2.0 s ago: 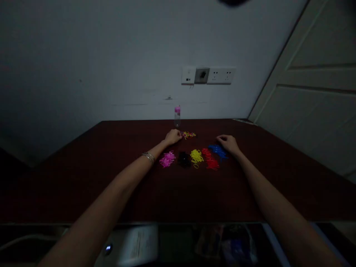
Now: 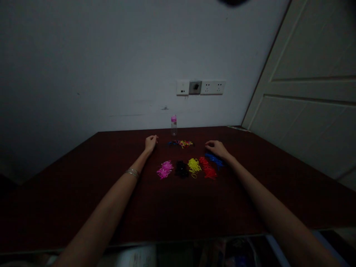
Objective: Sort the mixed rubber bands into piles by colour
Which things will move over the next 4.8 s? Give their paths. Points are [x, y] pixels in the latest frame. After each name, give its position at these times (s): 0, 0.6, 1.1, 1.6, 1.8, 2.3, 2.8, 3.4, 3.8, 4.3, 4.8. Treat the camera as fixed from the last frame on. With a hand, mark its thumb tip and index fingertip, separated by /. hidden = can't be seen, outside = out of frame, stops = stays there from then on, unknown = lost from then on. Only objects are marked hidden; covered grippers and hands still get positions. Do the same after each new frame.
black rubber band: hidden [194, 143] [191, 144] [180, 158] hidden hidden hidden hidden hidden hidden hidden
blue rubber band: hidden hidden hidden hidden hidden hidden [170, 144] [169, 145] [174, 142] [206, 153] hidden
left hand: [156, 136]/[158, 139] [157, 136]/[159, 140] [157, 136]/[159, 140] [157, 136]/[159, 140] [157, 137]/[159, 140] [160, 139]/[161, 141] [169, 145]/[169, 145] [167, 144]/[168, 144] [172, 140]/[174, 142] [204, 151]/[205, 152] [201, 148]/[203, 147]
right hand: [206, 146]/[205, 145] [196, 145]/[194, 142] [194, 144]/[191, 141] [185, 162]/[180, 158] [186, 162]/[181, 158] [194, 151]/[191, 148] [207, 145]/[206, 144] [208, 145]/[207, 144] [209, 145]/[208, 144] [213, 143]/[211, 142] [214, 143]/[212, 142]

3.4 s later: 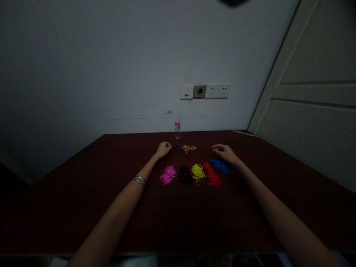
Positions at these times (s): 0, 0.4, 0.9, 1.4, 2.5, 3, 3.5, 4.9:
blue rubber band: [172, 148] [178, 146] [211, 158] hidden hidden hidden hidden hidden
left hand: [170, 147]/[171, 148] [176, 144]/[177, 146] [209, 156]/[210, 158] [205, 153]/[207, 151] [164, 141]/[166, 141] [164, 141]/[166, 141] [164, 141]/[166, 141] [172, 148]/[170, 149]
right hand: [213, 150]/[211, 149] [214, 149]/[212, 148] [218, 148]/[216, 146] [218, 148]/[216, 146] [199, 148]/[195, 146] [197, 148]/[194, 145] [198, 147]/[194, 144] [206, 158]/[202, 154]

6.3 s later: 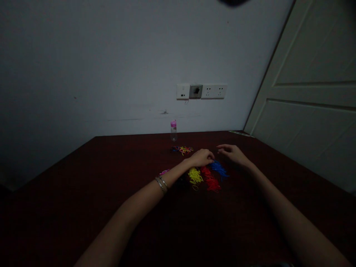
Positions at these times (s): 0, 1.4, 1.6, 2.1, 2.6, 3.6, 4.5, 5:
left hand: [213, 162]/[214, 161] [163, 143]/[165, 144] [163, 143]/[164, 144] [164, 144]/[165, 145] [167, 146]/[168, 147] [169, 153]/[171, 155] [177, 155]/[174, 158] [169, 147]/[168, 152]
right hand: [219, 151]/[216, 148] [194, 150]/[191, 145] [194, 150]/[190, 146] [196, 154]/[190, 150] [198, 167]/[191, 163] [206, 157]/[202, 154] [205, 159]/[202, 157] [190, 155]/[189, 154]

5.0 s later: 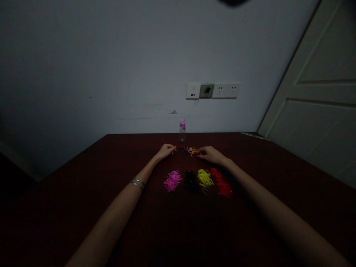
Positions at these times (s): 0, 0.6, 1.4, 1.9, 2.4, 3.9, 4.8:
left hand: [177, 147]/[176, 152] [177, 147]/[176, 152] [176, 147]/[176, 152] [176, 147]/[175, 152] [175, 147]/[174, 152] [177, 149]/[175, 153] [190, 155]/[190, 157]
right hand: [199, 156]/[197, 155] [197, 154]/[198, 155] [196, 152]/[197, 153] [202, 153]/[203, 155] [203, 157]/[202, 155] [220, 150]/[220, 155] [219, 151]/[220, 156]

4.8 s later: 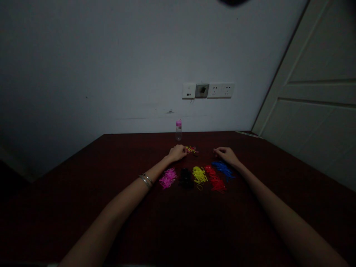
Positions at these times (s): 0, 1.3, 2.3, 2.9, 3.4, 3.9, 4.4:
left hand: [186, 154]/[187, 155] [171, 144]/[170, 148] [171, 144]/[171, 149] [171, 146]/[171, 149] [177, 150]/[178, 148] [177, 148]/[178, 149] [186, 147]/[187, 147]
right hand: [214, 150]/[215, 155] [214, 151]/[214, 154] [194, 156]/[189, 154] [201, 155]/[197, 154] [221, 152]/[218, 152] stops

